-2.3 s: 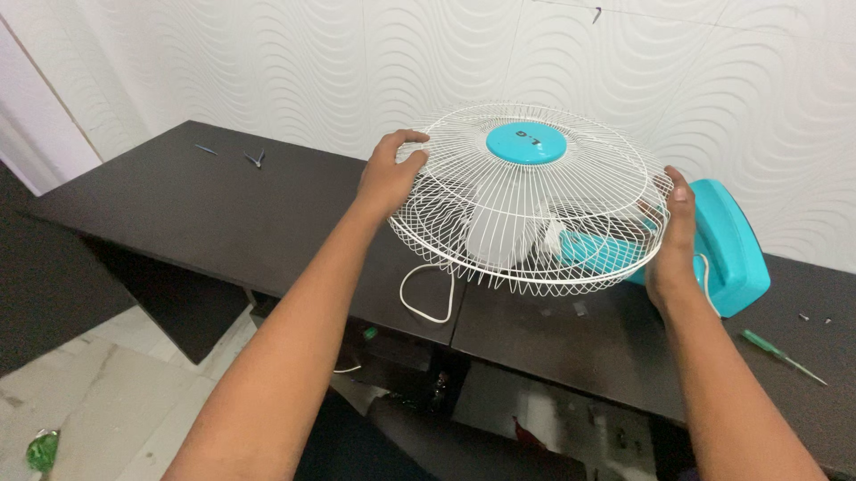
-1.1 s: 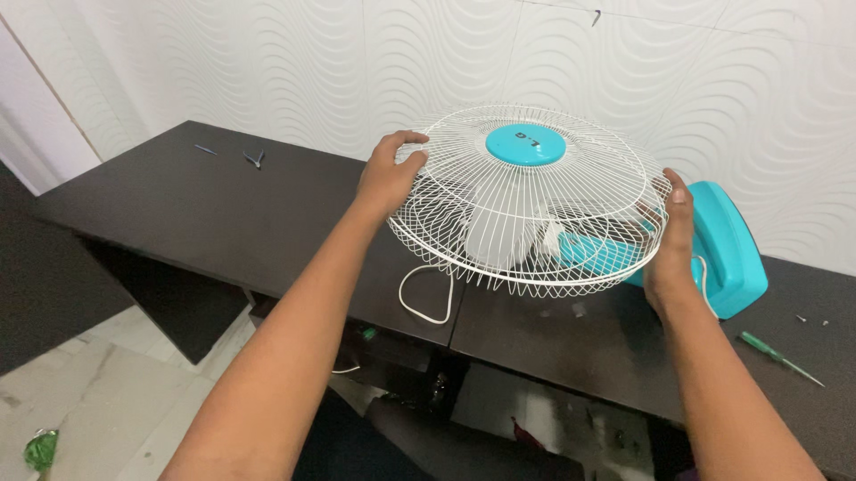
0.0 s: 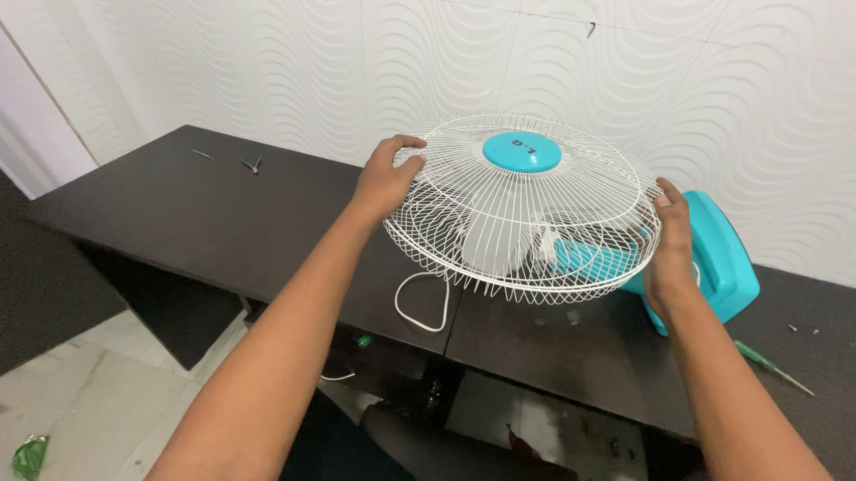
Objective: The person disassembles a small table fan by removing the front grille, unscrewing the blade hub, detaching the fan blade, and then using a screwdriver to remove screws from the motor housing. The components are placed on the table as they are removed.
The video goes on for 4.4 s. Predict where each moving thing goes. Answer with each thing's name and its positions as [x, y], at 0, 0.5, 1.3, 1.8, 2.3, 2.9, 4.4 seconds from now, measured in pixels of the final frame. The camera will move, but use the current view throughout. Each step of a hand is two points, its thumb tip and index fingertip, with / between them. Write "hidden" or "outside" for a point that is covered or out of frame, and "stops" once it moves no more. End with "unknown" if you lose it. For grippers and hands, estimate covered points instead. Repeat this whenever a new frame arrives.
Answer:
white wire front grille with teal badge: [522, 183] [523, 183] [522, 183] [521, 182] [522, 179] [526, 173] [447, 163]
left hand: [420, 160]/[422, 148] [422, 160]/[424, 146] [420, 158]/[421, 145] [423, 147]/[422, 141] [422, 132]/[420, 132] [427, 118]/[430, 118] [319, 143]/[323, 122]
right hand: [662, 201]/[656, 179] [662, 202]/[656, 182] [663, 204]/[658, 183] [662, 202]/[654, 185] [665, 202]/[655, 186] [673, 198]/[662, 183] [581, 165]/[576, 155]

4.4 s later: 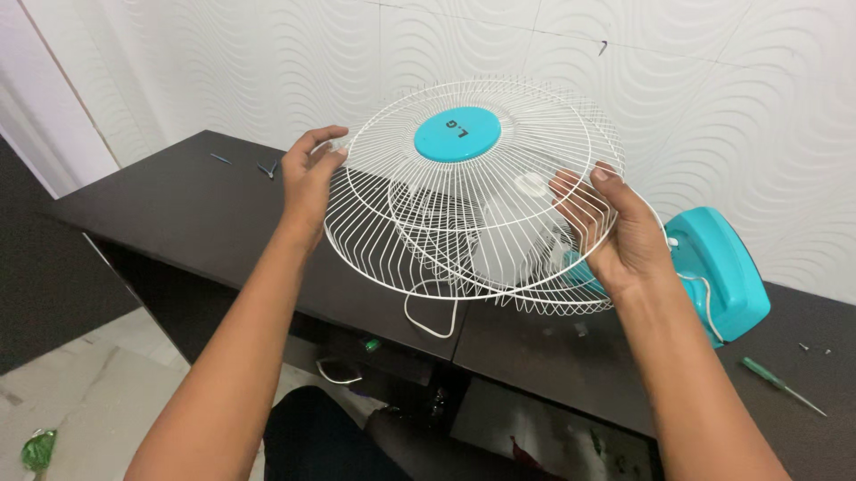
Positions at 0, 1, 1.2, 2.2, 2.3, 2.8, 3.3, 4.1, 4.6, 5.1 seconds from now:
white wire front grille with teal badge: [465, 171] [258, 211] [280, 231] [301, 212] stops
left hand: [344, 150]/[347, 130] [161, 199]/[227, 182] [117, 228]/[199, 205] [254, 245]/[193, 246] [261, 245]/[179, 237] [547, 212]/[519, 153] [543, 231]/[513, 174] [536, 229]/[515, 171] stops
right hand: [596, 175]/[591, 166] [342, 310]/[312, 259] [347, 300]/[309, 280] [467, 267]/[464, 224] [520, 239]/[518, 208] [547, 188]/[552, 163] [530, 185]/[537, 172] stops

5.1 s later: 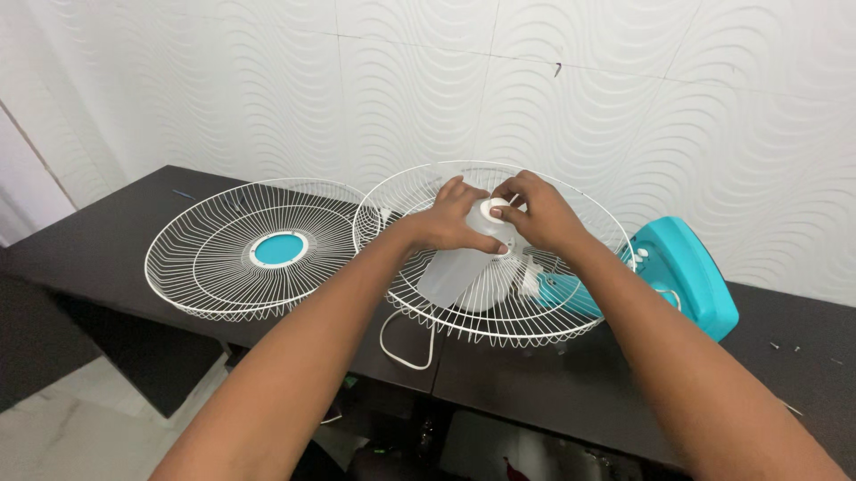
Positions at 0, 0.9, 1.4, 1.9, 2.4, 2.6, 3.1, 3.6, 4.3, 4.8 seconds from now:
left hand: [496, 256]/[481, 195] [498, 237]/[480, 203] [491, 215]/[482, 201] [485, 204]/[483, 199] [498, 219]/[483, 193] [496, 215]/[483, 187] [493, 208]/[484, 182] stops
right hand: [491, 213]/[498, 201] [501, 212]/[498, 203] [504, 210]/[502, 202] [496, 212]/[507, 209] [507, 196]/[508, 215] [512, 194]/[510, 209] [508, 192]/[511, 209] [510, 207]/[504, 208] [508, 207]/[503, 205] [505, 199]/[504, 205]

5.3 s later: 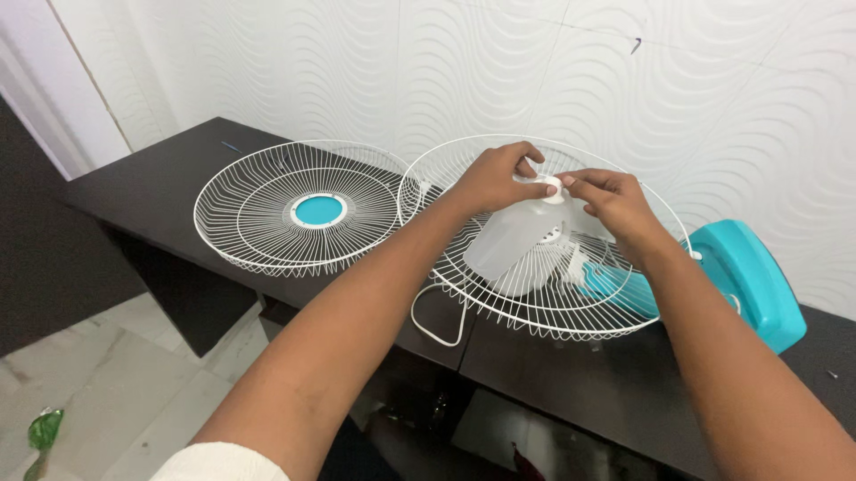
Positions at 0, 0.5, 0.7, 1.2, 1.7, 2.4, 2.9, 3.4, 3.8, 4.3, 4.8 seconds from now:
left hand: [552, 194]/[537, 161] [543, 191]/[535, 162] [548, 199]/[534, 164] [543, 184]/[532, 174] [550, 210]/[533, 179] [542, 200]/[531, 179] [547, 207]/[534, 176] [532, 192]/[528, 177] [542, 205]/[532, 183] [538, 191]/[539, 179] [555, 211]/[537, 173]
right hand: [565, 180]/[559, 182] [565, 183]/[560, 183] [565, 183]/[557, 183] [570, 184]/[565, 185] [574, 180]/[563, 195] [570, 183]/[563, 196] [566, 184]/[558, 198] [567, 187]/[559, 195] [568, 190]/[559, 188] [563, 195]/[560, 181] [570, 183]/[566, 198]

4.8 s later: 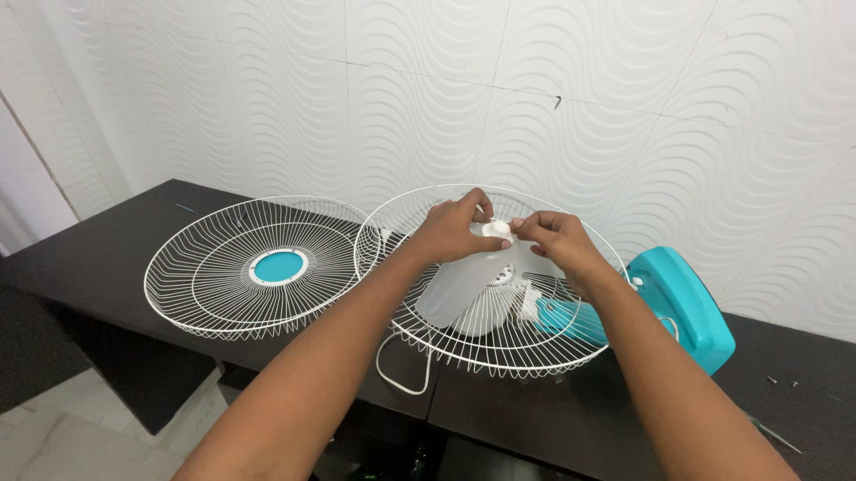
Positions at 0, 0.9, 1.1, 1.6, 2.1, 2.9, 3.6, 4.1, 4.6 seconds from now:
white blade hub cap: [498, 231] [502, 227] [506, 222] [594, 202] [729, 262] [783, 381] [813, 405] [807, 401] [797, 396]
left hand: [505, 248]/[487, 214] [493, 225]/[489, 217] [503, 232]/[497, 212] [593, 230]/[585, 187] [754, 284]/[719, 241] [730, 346]/[718, 299] [730, 349]/[723, 297] [701, 334]/[694, 294] [492, 246]/[474, 236]
right hand: [515, 223]/[514, 236] [504, 234]/[511, 226] [504, 230]/[512, 220] [591, 213]/[596, 189] [743, 272]/[735, 261] [763, 382]/[781, 377] [807, 412]/[817, 405] [779, 346]/[796, 332] [607, 244]/[605, 231]

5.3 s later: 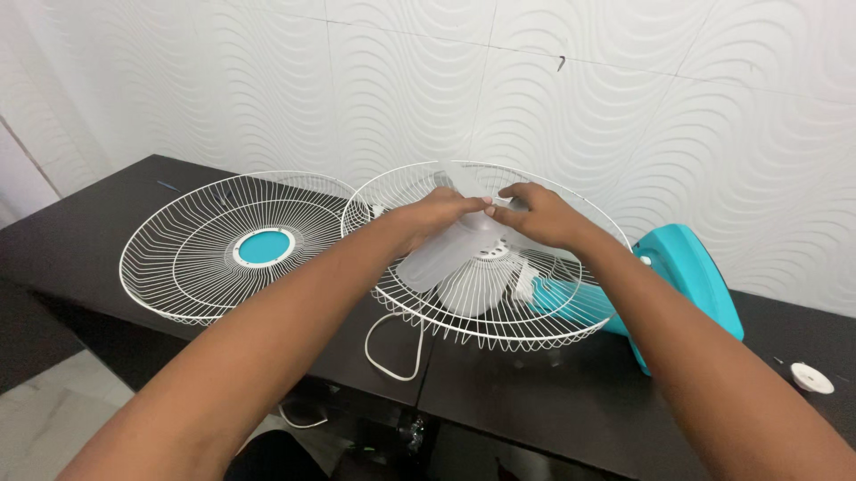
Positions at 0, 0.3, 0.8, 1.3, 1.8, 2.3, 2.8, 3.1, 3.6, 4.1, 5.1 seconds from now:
translucent three-wing fan blade: [484, 220] [492, 221] [486, 219] [486, 198] [364, 147] [245, 208] [263, 242] stops
left hand: [490, 197]/[472, 214] [482, 205]/[471, 217] [486, 207]/[480, 221] [484, 187]/[480, 197] [343, 142]/[350, 152] [233, 205]/[239, 208] [237, 235]/[231, 243] [319, 198]/[324, 196] [412, 235]/[402, 183] [480, 273]/[469, 214] [476, 250]/[480, 225]
right hand: [490, 213]/[506, 194] [497, 206]/[526, 205] [494, 214]/[517, 218] [494, 192]/[519, 202] [462, 160]/[484, 131] [428, 219]/[442, 185] [506, 232]/[514, 203] [498, 274]/[515, 233] [498, 270]/[513, 240] [487, 256]/[499, 229] [487, 250]/[495, 227]

